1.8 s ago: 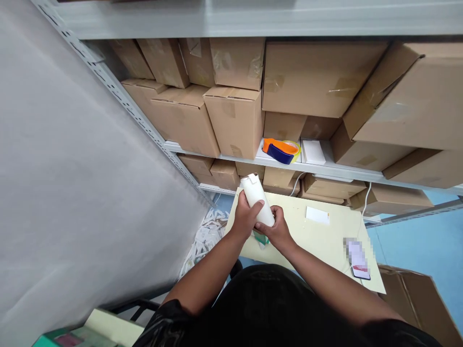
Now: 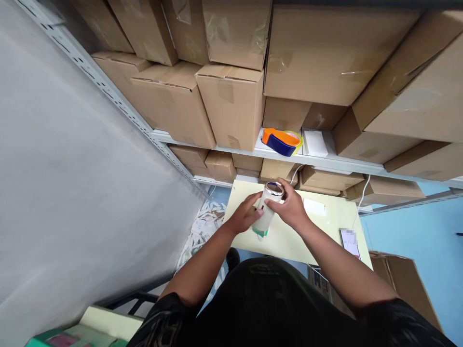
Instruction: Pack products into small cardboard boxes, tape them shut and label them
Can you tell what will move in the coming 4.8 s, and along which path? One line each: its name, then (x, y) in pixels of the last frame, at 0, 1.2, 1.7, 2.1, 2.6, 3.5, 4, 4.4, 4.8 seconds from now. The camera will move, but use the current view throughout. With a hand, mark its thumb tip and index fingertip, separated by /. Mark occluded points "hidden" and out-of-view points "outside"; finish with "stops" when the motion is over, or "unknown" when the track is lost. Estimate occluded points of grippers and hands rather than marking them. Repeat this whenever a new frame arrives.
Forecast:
white cylindrical bottle with shiny lid: (268, 205) (272, 220) (272, 226) (276, 226) (276, 224) (277, 225) (278, 228) hidden hidden
green and white product box: (260, 229) (264, 226) (267, 231) (271, 231) (273, 228) (275, 231) stops
left hand: (264, 211)/(264, 197) (260, 220)/(263, 213) (263, 226)/(270, 216) (265, 228)/(274, 217) (266, 226)/(274, 212) (270, 227)/(275, 214) (266, 225)/(263, 219) (267, 224)/(266, 219) (274, 235)/(281, 226)
right hand: (266, 201)/(276, 180) (271, 227)/(272, 208) (269, 233)/(271, 218) (274, 232)/(277, 216) (274, 230)/(278, 217) (276, 232)/(279, 218) (281, 241)/(287, 217) (283, 231)/(282, 223) (279, 238)/(282, 226)

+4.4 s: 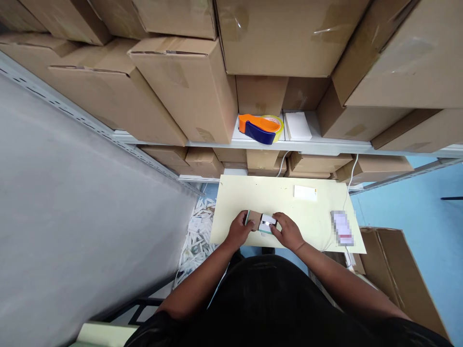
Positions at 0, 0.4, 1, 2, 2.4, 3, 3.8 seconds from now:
green and white product box: (265, 226) (266, 225) (263, 225) (263, 226) (260, 218) (230, 182) (231, 184)
left hand: (254, 221)/(253, 214) (262, 231)/(268, 220) (255, 233)/(261, 222) (257, 234)/(257, 219) (253, 225)/(254, 211) (224, 183)/(225, 175) (212, 196)/(214, 194)
right hand: (272, 225)/(270, 216) (268, 233)/(271, 220) (270, 231)/(269, 222) (270, 237)/(271, 224) (265, 227)/(264, 214) (232, 191)/(236, 180) (252, 215)/(254, 212)

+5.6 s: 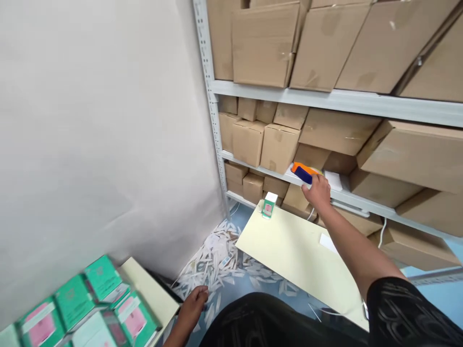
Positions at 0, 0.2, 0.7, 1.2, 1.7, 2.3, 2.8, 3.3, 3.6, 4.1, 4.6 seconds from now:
orange and blue tape dispenser: (305, 173) (303, 171) (308, 198) (307, 263) (311, 263) stops
right hand: (302, 184)/(310, 175) (304, 175)/(313, 174) (312, 208)/(314, 205) (308, 272)/(308, 271) (274, 255)/(276, 253) (215, 264)/(216, 264) outside outside outside outside outside

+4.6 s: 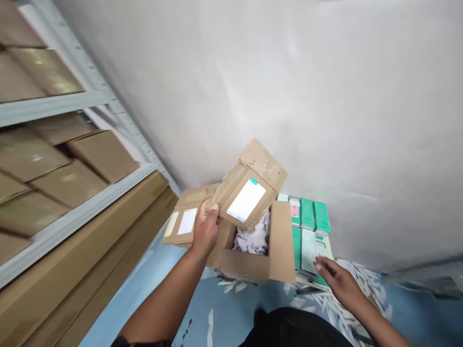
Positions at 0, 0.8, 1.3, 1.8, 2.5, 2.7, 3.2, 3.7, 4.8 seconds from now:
small brown cardboard box with white label: (246, 190) outside outside outside outside outside outside outside outside
left hand: (217, 205)/(216, 196) outside outside outside outside outside outside outside outside
right hand: (318, 265)/(315, 259) outside unknown

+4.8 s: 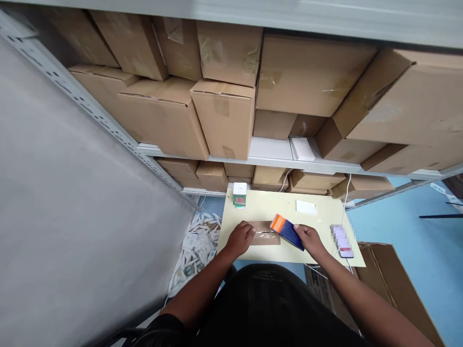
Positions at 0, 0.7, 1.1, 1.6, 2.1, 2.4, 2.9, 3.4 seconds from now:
orange and blue tape dispenser: (287, 232) (264, 233) (264, 232) (265, 232) (263, 231) (267, 232) (262, 231) (262, 231)
small brown cardboard box with white label: (263, 233) (257, 241) stops
left hand: (252, 229)/(256, 232) (249, 225)/(253, 228) (251, 229)/(251, 230) (250, 228)/(253, 230) (248, 225)/(249, 229) (236, 230)/(237, 231) (231, 229)/(235, 229) (243, 240)/(243, 218)
right hand: (293, 227)/(300, 239) (267, 225)/(277, 236) (267, 226)/(278, 235) (267, 226)/(279, 234) (264, 225)/(276, 234) (267, 226)/(281, 235) (261, 225)/(272, 232) (260, 223)/(272, 232)

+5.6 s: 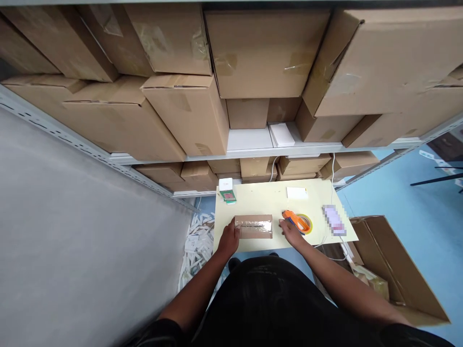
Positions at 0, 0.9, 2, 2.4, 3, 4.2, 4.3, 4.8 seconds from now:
small brown cardboard box with white label: (253, 227) (257, 225) (263, 234) (264, 241) outside outside outside hidden
left hand: (238, 227)/(236, 216) (244, 223)/(243, 221) (245, 233)/(246, 230) (244, 257)/(244, 251) outside outside outside unknown

